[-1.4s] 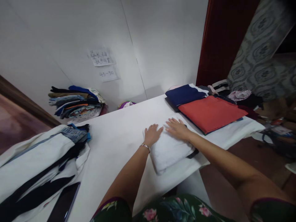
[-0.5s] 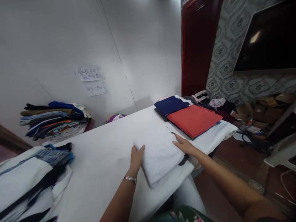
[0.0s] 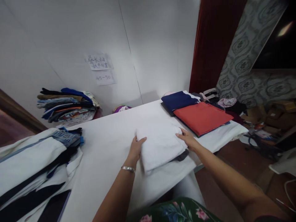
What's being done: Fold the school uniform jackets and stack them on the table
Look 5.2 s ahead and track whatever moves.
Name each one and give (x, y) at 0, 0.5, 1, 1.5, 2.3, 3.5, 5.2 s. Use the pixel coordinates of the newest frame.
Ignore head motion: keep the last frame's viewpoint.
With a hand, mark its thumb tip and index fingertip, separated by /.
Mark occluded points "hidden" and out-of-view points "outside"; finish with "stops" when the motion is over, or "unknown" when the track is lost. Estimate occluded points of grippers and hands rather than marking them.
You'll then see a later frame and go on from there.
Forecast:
folded light gray jacket: (160, 144) (149, 150) (151, 150) (151, 150) (151, 150) (151, 150) (150, 146)
left hand: (146, 138)/(142, 135) (138, 143)/(130, 138) (149, 149)/(144, 140) (150, 149)/(145, 140) (140, 174)/(138, 158) (132, 129)/(134, 131) (134, 143)/(139, 147)
right hand: (175, 134)/(174, 127) (157, 141)/(158, 128) (150, 142)/(152, 134) (149, 132)/(151, 128) (172, 160)/(164, 148) (154, 124)/(156, 122) (172, 136)/(169, 139)

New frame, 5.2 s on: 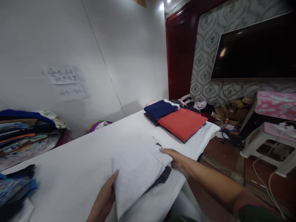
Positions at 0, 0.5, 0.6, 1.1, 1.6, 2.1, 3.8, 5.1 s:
folded light gray jacket: (138, 168) (139, 170) (144, 168) (175, 124) (181, 118) (182, 120) stops
left hand: (117, 170)/(124, 172) (117, 172)/(126, 173) (119, 171)/(129, 171) (158, 123)/(158, 124) (173, 120)/(166, 122) (176, 128)/(174, 129) outside unknown
right hand: (160, 150)/(158, 153) (160, 157)/(155, 149) (163, 154)/(158, 146) (191, 117)/(186, 112) (188, 113)/(187, 111) (170, 121)/(170, 116) (155, 173)/(148, 164) (148, 184)/(140, 179)

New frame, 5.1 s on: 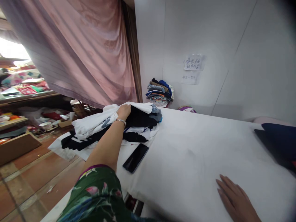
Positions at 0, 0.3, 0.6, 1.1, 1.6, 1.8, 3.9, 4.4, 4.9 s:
white hooded jacket with denim hem: (107, 118) (107, 115) (132, 114) (206, 143) (207, 149) (208, 151) (268, 212) (239, 179) (237, 180)
left hand: (130, 105)/(131, 108) (131, 95)/(133, 99) (165, 85)/(167, 90) (274, 178)/(274, 175) (197, 155)/(193, 147) (188, 142)/(188, 142) (219, 158)/(218, 140) (238, 149)/(241, 127) (221, 133)/(220, 135)
right hand: (220, 195)/(213, 181) (219, 195)/(213, 180) (219, 193)/(214, 181) (238, 184)/(238, 170) (237, 184)/(237, 171) (248, 186)/(246, 176) unknown

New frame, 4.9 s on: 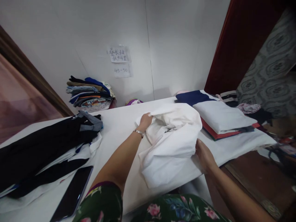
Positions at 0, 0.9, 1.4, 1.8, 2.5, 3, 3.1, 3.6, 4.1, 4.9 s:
white hooded jacket with denim hem: (170, 141) (161, 97) (147, 121) (137, 136) (136, 136) (139, 132) (141, 132) (144, 131) (154, 144) (155, 143)
left hand: (153, 115)/(155, 117) (92, 60)/(93, 64) unknown
right hand: (195, 141)/(190, 137) (233, 82)/(231, 88) unknown

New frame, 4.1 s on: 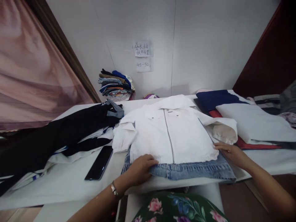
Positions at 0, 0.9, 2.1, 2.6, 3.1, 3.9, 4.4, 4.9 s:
white hooded jacket with denim hem: (168, 138) (168, 138) (167, 136) (169, 137) (167, 136) (164, 135) (167, 136) (162, 131)
left hand: (151, 173)/(160, 165) (140, 125)/(139, 121) (141, 124)/(139, 121) (142, 124)/(139, 120) (142, 123)/(139, 120) (167, 131)/(166, 130) (171, 115)/(172, 115) (164, 69)/(167, 70)
right hand: (217, 149)/(215, 150) (208, 140)/(205, 134) (173, 80)/(175, 77) (192, 109)/(195, 109) unknown

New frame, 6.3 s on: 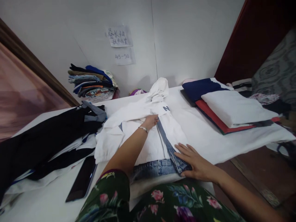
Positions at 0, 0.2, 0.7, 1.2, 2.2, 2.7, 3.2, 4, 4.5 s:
white hooded jacket with denim hem: (150, 134) (151, 134) (148, 133) (146, 133) (146, 131) (145, 130) (145, 131) (145, 136) (144, 137)
left hand: (157, 114)/(157, 115) (160, 113)/(160, 115) (156, 111)/(155, 111) (153, 118)/(154, 118) (163, 100)/(161, 98) (153, 97)/(151, 95) (139, 104)/(137, 106) (128, 125)/(128, 126) (115, 126)/(114, 124)
right hand: (182, 178)/(173, 153) (183, 173)/(174, 156) (171, 168)/(163, 160) (165, 146)/(163, 132) (156, 127)/(157, 121) stops

